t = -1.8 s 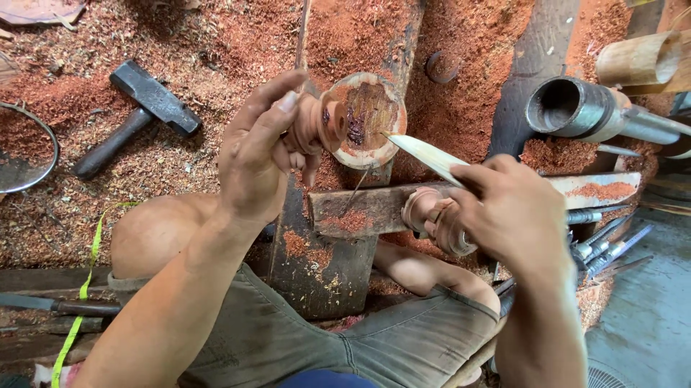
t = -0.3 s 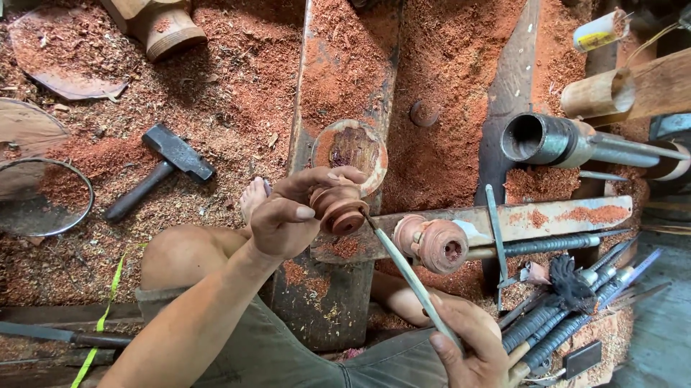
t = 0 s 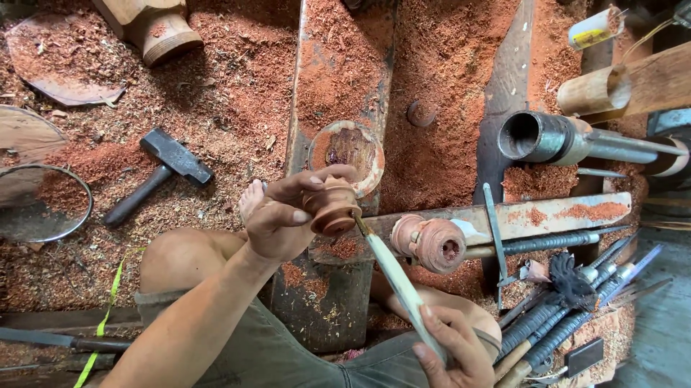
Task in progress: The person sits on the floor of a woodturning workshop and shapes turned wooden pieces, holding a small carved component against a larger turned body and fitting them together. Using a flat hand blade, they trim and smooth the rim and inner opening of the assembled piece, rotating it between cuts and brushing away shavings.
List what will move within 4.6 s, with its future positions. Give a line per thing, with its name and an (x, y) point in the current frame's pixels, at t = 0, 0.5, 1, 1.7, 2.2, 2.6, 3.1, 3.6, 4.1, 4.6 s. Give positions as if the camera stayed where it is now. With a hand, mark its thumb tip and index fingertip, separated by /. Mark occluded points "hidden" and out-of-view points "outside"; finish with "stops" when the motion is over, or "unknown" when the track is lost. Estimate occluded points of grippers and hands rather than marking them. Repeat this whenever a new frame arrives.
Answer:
small carved wooden crown-shaped neck: (331, 206) (326, 199) (340, 201) (322, 172) (323, 168) (411, 228) (480, 231) (464, 230) stops
flat pale hand blade: (399, 282) (395, 284) (384, 291) (414, 284) (354, 206) (377, 217) (398, 183) stops
left hand: (301, 218)/(320, 184) (297, 214)/(307, 168) (312, 227)/(309, 185) (300, 200)/(290, 155) (310, 197)/(306, 145) (400, 252)/(411, 201) (487, 247)/(481, 216) (463, 244)/(472, 215) (461, 247)/(473, 220) (455, 243)/(464, 222)
right hand: (415, 347)/(426, 314) (414, 351)/(412, 316) (406, 345)/(385, 322) (417, 340)/(409, 314) (342, 241)/(367, 222) (349, 266)/(378, 244) (409, 266)/(467, 254) (417, 246)/(456, 223) (410, 240)/(454, 224) (387, 240)/(444, 226)

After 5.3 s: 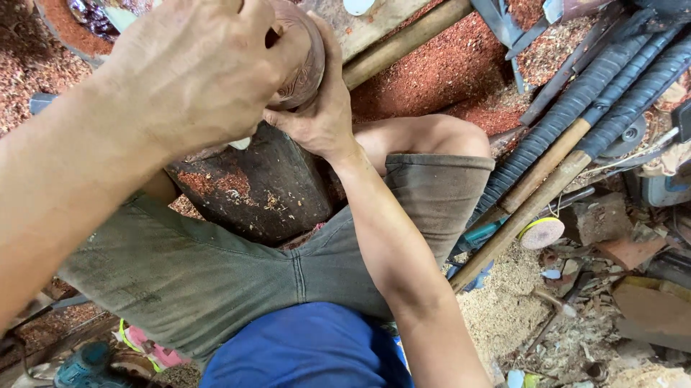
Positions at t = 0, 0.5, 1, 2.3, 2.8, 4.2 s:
small carved wooden crown-shaped neck: (274, 36) (255, 25) hidden hidden hidden hidden
turned wooden vase body: (300, 59) (285, 59) (278, 71) (138, 182) (50, 146) outside
left hand: (268, 86)/(285, 29) (262, 87)/(268, 28) unknown
right hand: (257, 116)/(321, 24) (247, 121)/(311, 23) (231, 139)/(317, 17) outside/(92, 132) outside unknown

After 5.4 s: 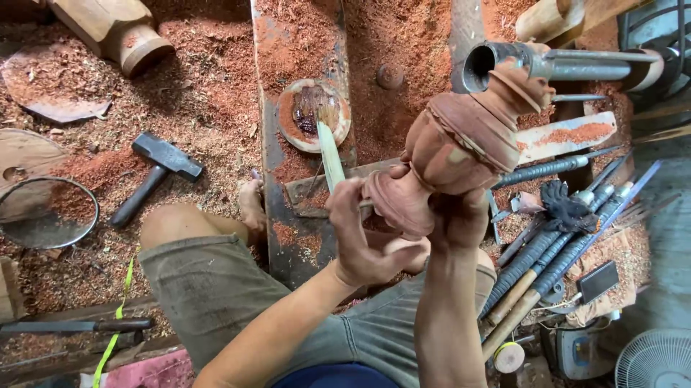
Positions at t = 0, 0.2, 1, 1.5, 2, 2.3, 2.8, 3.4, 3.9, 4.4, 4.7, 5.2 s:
small carved wooden crown-shaped neck: (518, 88) (526, 101) (476, 114) (434, 176) (407, 199) (393, 190) (426, 175) hidden hidden hidden hidden hidden
turned wooden vase body: (456, 151) (463, 160) (423, 166) (424, 204) (420, 200) (427, 200) (420, 204) (390, 212) (430, 212) (458, 194) (428, 217) (492, 238)
left hand: (422, 241)/(350, 188) (409, 259)/(365, 171) (405, 248)/(367, 163) (347, 216)/(333, 146) (428, 234)/(403, 156) (405, 206)/(395, 145) (438, 201)/(466, 124) (466, 196)/(467, 152) (485, 162)/(467, 138) (506, 131)/(483, 98) (628, 163)/(548, 111) (616, 205)/(625, 171)
right hand: (480, 192)/(439, 144) (472, 182)/(442, 143) (424, 240)/(417, 156) (393, 236)/(460, 157) (380, 214)/(463, 195) (379, 213)/(473, 194) (381, 235)/(455, 168) (401, 236)/(442, 150) (399, 221)/(462, 146) (405, 199)/(480, 142) (415, 211)/(455, 142) (426, 197)/(407, 141)

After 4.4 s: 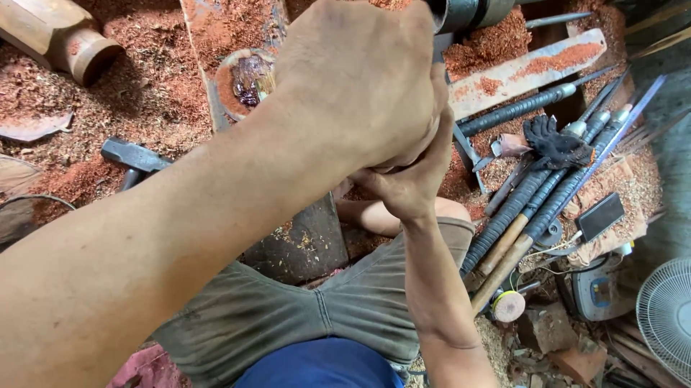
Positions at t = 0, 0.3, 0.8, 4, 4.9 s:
small carved wooden crown-shaped neck: hidden hidden hidden (382, 145) (421, 186)
turned wooden vase body: (410, 156) (387, 186) (463, 198) (361, 144) (388, 179)
left hand: (433, 73)/(403, 38) (567, 80)/(477, 37) (561, 136)/(568, 92) unknown
right hand: (350, 171)/(427, 93) (367, 183)/(405, 98) (383, 165)/(354, 108) (364, 179)/(405, 138) (406, 207)/(441, 175)

